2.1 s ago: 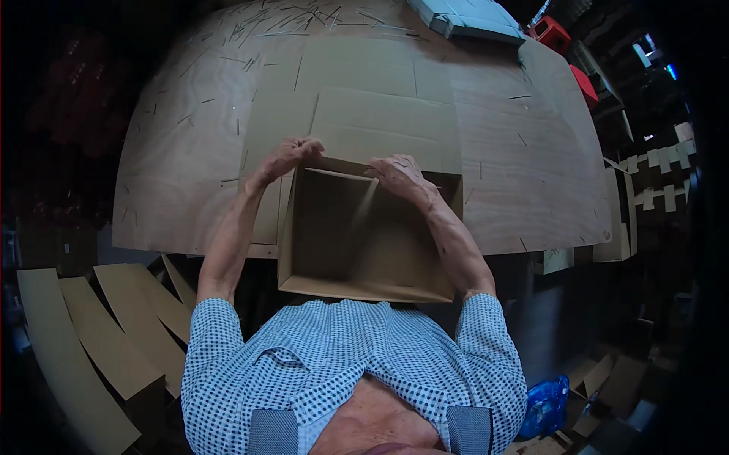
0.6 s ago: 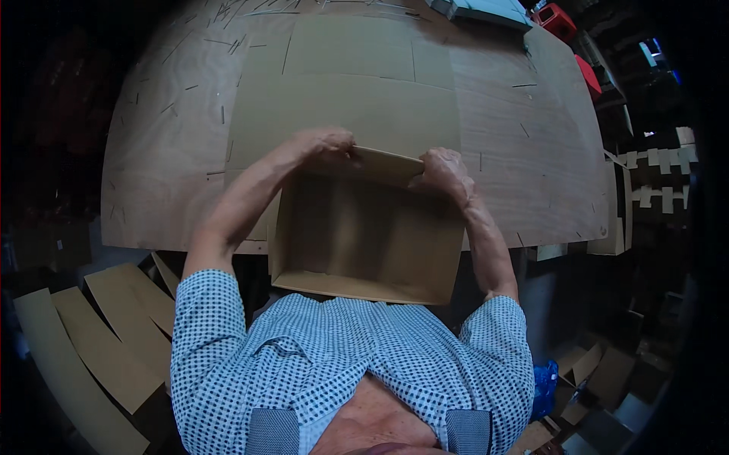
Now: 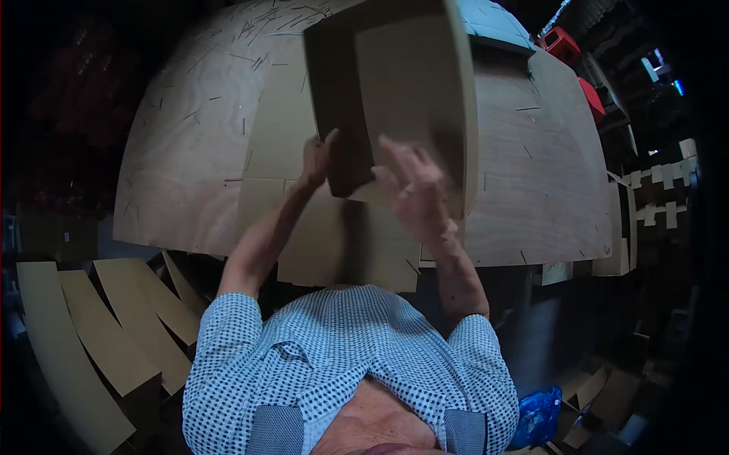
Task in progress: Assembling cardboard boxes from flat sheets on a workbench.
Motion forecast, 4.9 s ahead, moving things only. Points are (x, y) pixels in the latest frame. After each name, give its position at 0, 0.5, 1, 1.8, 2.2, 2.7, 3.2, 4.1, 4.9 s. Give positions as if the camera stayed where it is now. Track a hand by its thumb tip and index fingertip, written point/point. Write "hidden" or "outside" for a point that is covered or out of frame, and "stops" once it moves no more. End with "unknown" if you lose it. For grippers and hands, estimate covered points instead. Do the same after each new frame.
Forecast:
brown cardboard box: (393, 102) (367, 144) (340, 123) (112, 121) hidden hidden hidden hidden hidden
brown cardboard box blank: (290, 159) (290, 159) (290, 159) (290, 159) (290, 159) (290, 159) (358, 152) (360, 148) (373, 150)
left hand: (335, 132)/(339, 142) (374, 215)/(380, 216) (294, 159)/(293, 154) (130, 153)/(109, 159) unknown
right hand: (383, 169)/(384, 139) (379, 184)/(391, 168) (352, 215)/(357, 173) (356, 113)/(361, 74) (365, 167)/(364, 146) (454, 170)/(478, 163) (456, 169)/(467, 168) (462, 157)/(468, 156) (441, 214)/(436, 206)

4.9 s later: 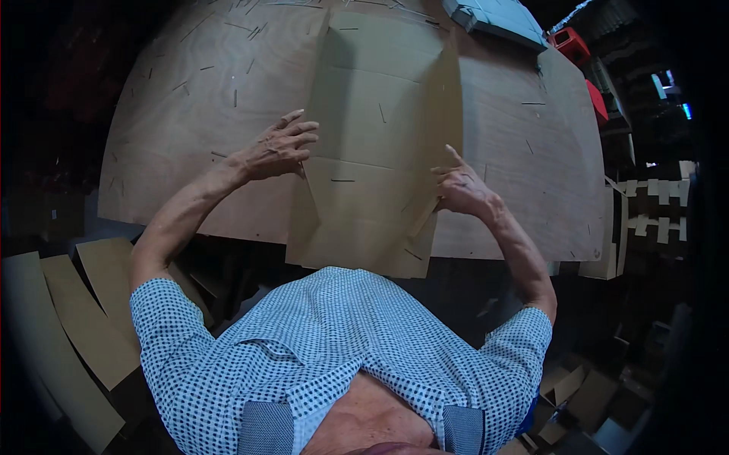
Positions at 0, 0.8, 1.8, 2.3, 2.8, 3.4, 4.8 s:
brown cardboard box blank: (376, 131) (378, 111) (386, 107) (390, 108) (388, 135) (382, 126) (391, 124)
left hand: (306, 164)/(310, 146) (380, 141)/(386, 138) (377, 141)/(384, 139) (379, 144)/(386, 142) (380, 190)/(379, 188) (284, 92)/(296, 89) (332, 227)/(336, 202)
right hand: (440, 203)/(436, 195) (416, 149)/(423, 135) (421, 247)/(436, 237) (437, 254)/(434, 240) (463, 227)/(474, 212) (463, 193)/(465, 184) (419, 219)/(415, 204)

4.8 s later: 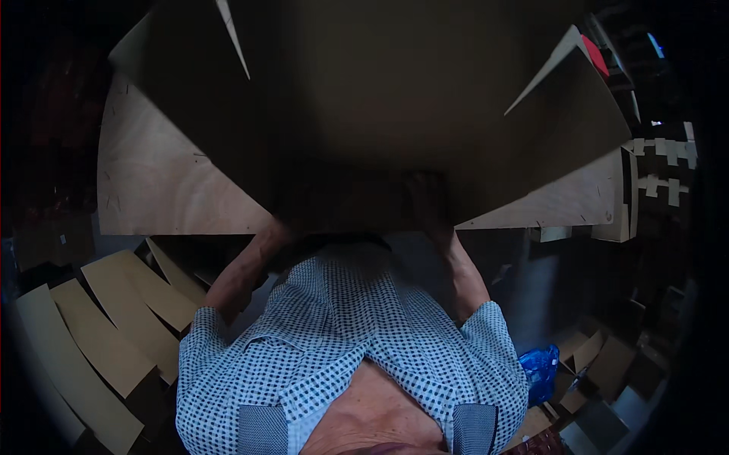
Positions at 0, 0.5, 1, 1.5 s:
left hand: (321, 211)/(322, 186) (327, 194)/(322, 171) (315, 184)/(318, 160) (322, 169)/(324, 150)
right hand: (413, 193)/(407, 177) (410, 187)/(404, 173) (381, 180)/(387, 167) (376, 180)/(388, 164)

